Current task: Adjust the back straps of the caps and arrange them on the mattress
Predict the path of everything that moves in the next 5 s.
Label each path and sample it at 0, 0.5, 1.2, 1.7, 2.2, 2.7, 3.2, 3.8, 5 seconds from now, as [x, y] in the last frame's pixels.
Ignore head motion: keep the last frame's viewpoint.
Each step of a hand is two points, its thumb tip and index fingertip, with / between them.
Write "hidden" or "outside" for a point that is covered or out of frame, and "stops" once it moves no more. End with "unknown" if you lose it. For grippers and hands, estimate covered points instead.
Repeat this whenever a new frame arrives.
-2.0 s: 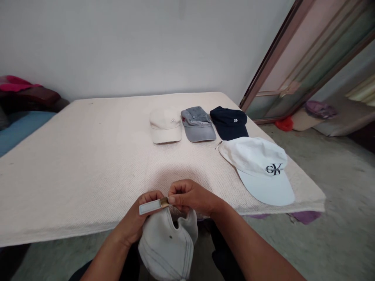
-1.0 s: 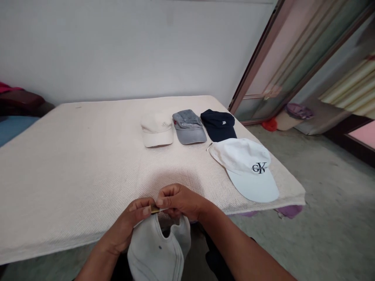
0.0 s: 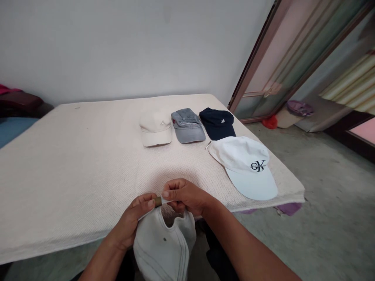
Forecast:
pale blue cap with polo logo: [164, 244] [159, 236] [180, 200] [178, 192] [179, 177] [180, 181] [183, 187] stops
left hand: [156, 202]/[159, 202] [140, 195]/[142, 193] [152, 184]/[162, 179] [157, 173]/[160, 168] [163, 157]/[164, 154] [150, 167]/[149, 162] [97, 238]/[59, 184] unknown
right hand: [164, 195]/[170, 198] [166, 196]/[167, 198] [195, 159]/[196, 161] [201, 157]/[195, 154] [201, 155]/[197, 145] unknown

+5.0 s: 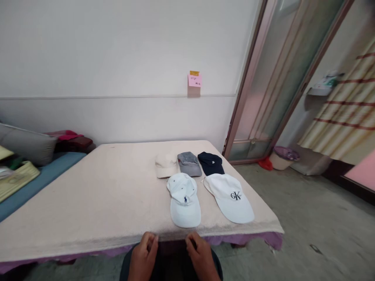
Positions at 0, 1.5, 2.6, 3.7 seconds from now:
pale blue cap with polo logo: [185, 199] [177, 204] [116, 252] outside
left hand: [156, 236]/[155, 245] [153, 219]/[163, 223] [92, 228]/[93, 222] [121, 250]/[129, 242]
right hand: [187, 238]/[189, 246] [191, 223]/[189, 214] [150, 234]/[152, 231] [127, 251]/[121, 252]

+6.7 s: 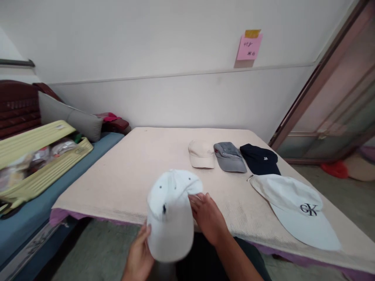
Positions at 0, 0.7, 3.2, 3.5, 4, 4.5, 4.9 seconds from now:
pale blue cap with polo logo: [171, 212] [134, 163] [136, 169] stops
white CK cap: [295, 207] [295, 207] [295, 197] [231, 201] [227, 205] [243, 224] [288, 245]
left hand: [154, 226]/[153, 216] [123, 177]/[124, 175] unknown
right hand: [206, 194]/[193, 190] [175, 224]/[172, 229] [319, 235]/[317, 235] [278, 257]/[269, 251] [249, 226]/[240, 217] unknown

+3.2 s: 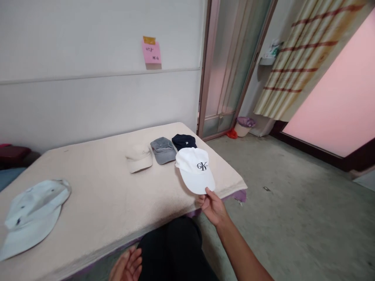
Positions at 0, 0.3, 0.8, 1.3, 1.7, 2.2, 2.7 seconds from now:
white CK cap: [195, 169] [148, 196] [142, 203] [149, 213] [168, 214] [162, 235] [154, 248]
right hand: [205, 188]/[205, 188] [176, 222]/[174, 221] [161, 210]/[159, 205] unknown

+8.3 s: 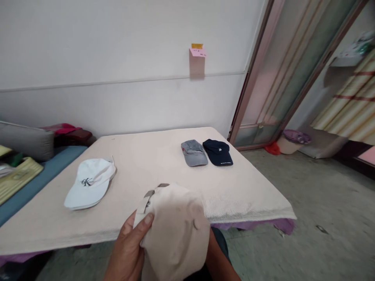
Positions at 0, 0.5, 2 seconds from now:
beige cap: [174, 230] [171, 230] [187, 269]
left hand: [150, 215]/[148, 201] [166, 217]/[168, 202] [173, 230]/[178, 224]
right hand: [194, 213]/[185, 210] [202, 210]/[200, 201] [200, 226]/[187, 222]

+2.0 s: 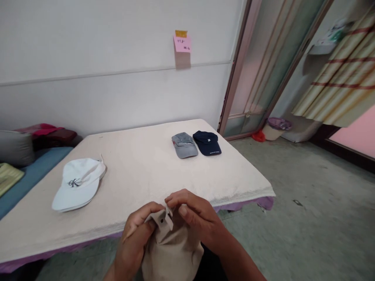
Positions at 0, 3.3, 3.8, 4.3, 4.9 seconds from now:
beige cap: [171, 248] hidden hidden [84, 179] [84, 179]
right hand: [182, 209]/[170, 208] [182, 190]/[175, 192] [181, 191]/[175, 192] [185, 189]/[180, 190] [197, 186]/[191, 187]

